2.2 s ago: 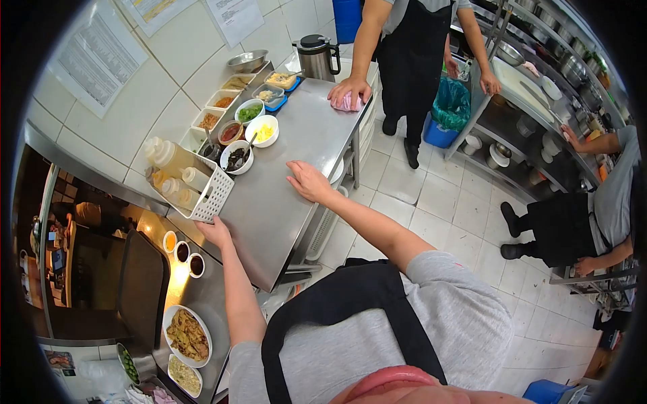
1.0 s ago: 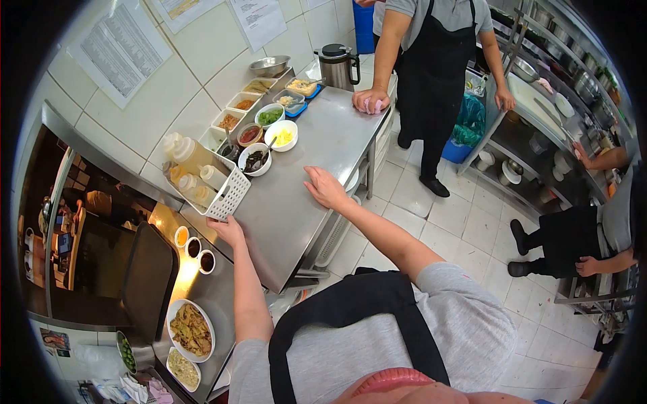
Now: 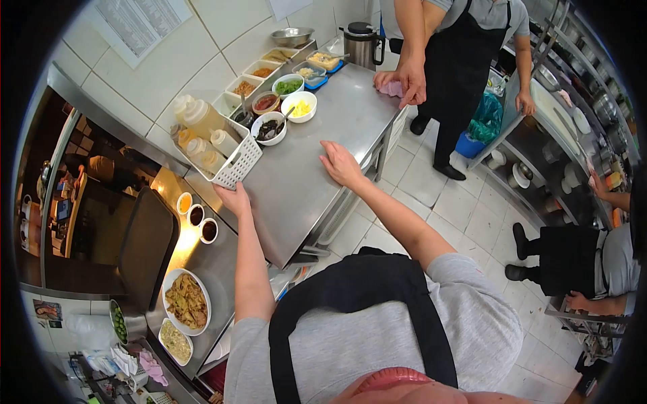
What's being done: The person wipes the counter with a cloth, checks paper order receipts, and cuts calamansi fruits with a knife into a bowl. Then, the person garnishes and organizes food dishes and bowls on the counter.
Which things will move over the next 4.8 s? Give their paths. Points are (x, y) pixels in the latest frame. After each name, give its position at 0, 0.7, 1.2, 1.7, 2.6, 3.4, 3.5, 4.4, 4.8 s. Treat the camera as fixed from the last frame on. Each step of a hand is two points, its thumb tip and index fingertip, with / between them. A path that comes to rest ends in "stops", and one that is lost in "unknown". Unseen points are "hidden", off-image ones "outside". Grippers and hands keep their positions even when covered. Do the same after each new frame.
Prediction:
large empty white perforated basket: (339, 218) (338, 213) (338, 209) (354, 252) (472, 267) outside outside hidden hidden
left hand: (237, 182)/(214, 177) (240, 180)/(215, 177) (241, 179)/(214, 176) (240, 179)/(214, 176) (284, 222)/(251, 207) (291, 222)/(263, 202) unknown
right hand: (322, 157)/(323, 142) (303, 188)/(298, 191) (337, 211)/(338, 213) (396, 256)/(397, 254) (453, 256)/(448, 250) (427, 317)/(438, 291) (438, 344)/(452, 312) unknown

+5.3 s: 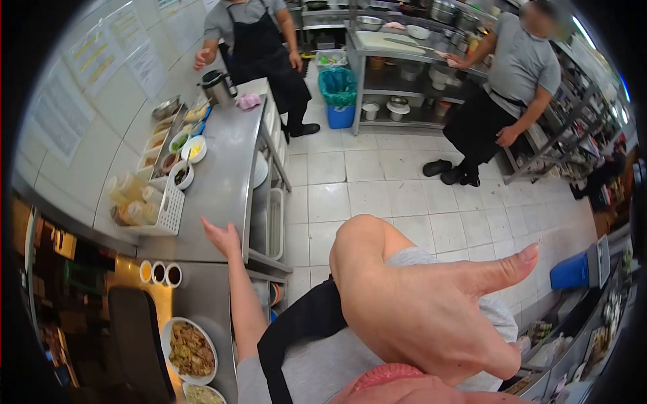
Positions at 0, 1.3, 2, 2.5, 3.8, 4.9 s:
right hand: (536, 239)/(491, 333) (483, 303)/(417, 366) (236, 355)/(209, 347) (230, 372)/(193, 361) (327, 217)/(316, 221) (299, 130)/(294, 138)

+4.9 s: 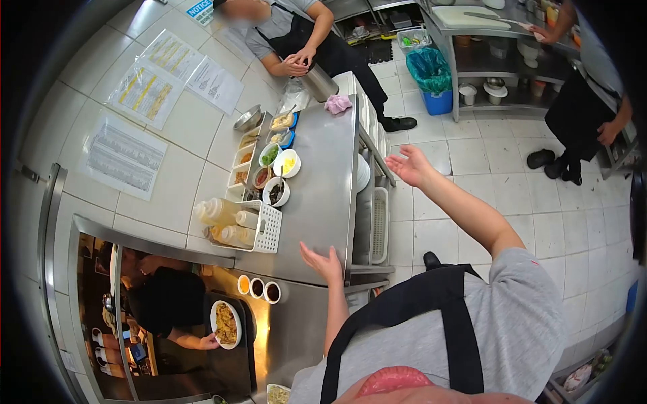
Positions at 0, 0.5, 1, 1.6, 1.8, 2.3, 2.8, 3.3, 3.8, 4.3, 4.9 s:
pink cleaning cloth: (338, 104) (334, 103) (308, 134) (322, 223) (326, 255) (422, 254) (495, 315) (493, 332) (518, 350) (446, 300) (324, 289)
left hand: (331, 248)/(301, 243) (329, 247)/(295, 248) (331, 245)/(295, 243) (325, 250)/(296, 244) (322, 252)/(302, 245) (398, 263)/(426, 246) (479, 315)/(492, 301) (427, 336)/(431, 319) (398, 342)/(368, 338) (348, 337)/(322, 329) (325, 352)/(310, 341)
right hand: (400, 145)/(395, 151) (343, 103)/(343, 92) (311, 145)/(305, 139) (327, 238)/(314, 230) (331, 263)/(325, 249) (420, 260)/(420, 239) (508, 297)/(498, 296) (511, 318)/(495, 320) (527, 337)/(517, 340) (452, 289)/(445, 291) (337, 292)/(325, 287)

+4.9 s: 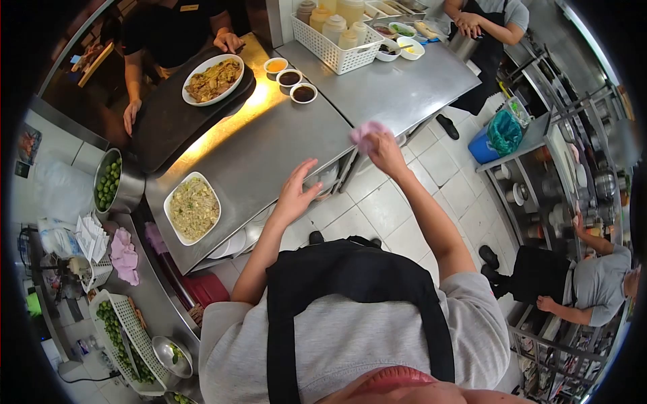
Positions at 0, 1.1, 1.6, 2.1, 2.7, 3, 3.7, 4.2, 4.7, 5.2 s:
pink cleaning cloth: (368, 136) (405, 192) (408, 187) (414, 249) (423, 313) (435, 302) (395, 141) (391, 133) (392, 139) (423, 240)
left hand: (321, 184)/(314, 160) (402, 171)/(401, 168) (398, 161)/(401, 167) (393, 225)/(394, 224) (398, 255)/(388, 244) (358, 236)/(346, 233) (338, 135)/(335, 124) (300, 155)/(290, 135) (312, 149)/(305, 132) (426, 207)/(424, 208)
right hand: (373, 149)/(368, 135) (411, 191)/(413, 182) (428, 193)/(429, 194) (433, 247)/(432, 239) (439, 319)/(435, 302) (444, 304)/(444, 283) (379, 150)/(394, 136) (358, 131)/(367, 114) (363, 133)/(369, 121) (447, 206)/(448, 194)

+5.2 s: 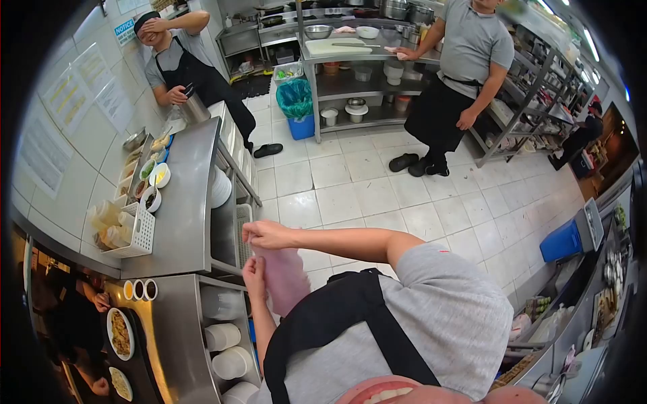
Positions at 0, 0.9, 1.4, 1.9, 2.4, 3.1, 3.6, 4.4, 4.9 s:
pink cleaning cloth: (283, 275) (225, 274) (226, 266) (254, 281) (320, 291) (336, 243) (232, 228) (159, 267) (229, 273)
left hand: (257, 256)/(259, 258) (225, 280)/(230, 280) (216, 274)/(223, 270) (256, 282)/(264, 282) (313, 276)/(318, 281) (313, 212)/(312, 205) (254, 276)/(241, 260) (193, 316)/(191, 307) (197, 305)/(194, 299)
right hand: (254, 245)/(246, 238) (195, 259)/(200, 256) (170, 273)/(169, 268) (203, 256)/(198, 248) (326, 270)/(321, 259) (340, 243)/(333, 224) (229, 216)/(224, 214) (163, 270)/(158, 272) (237, 268)/(229, 267)

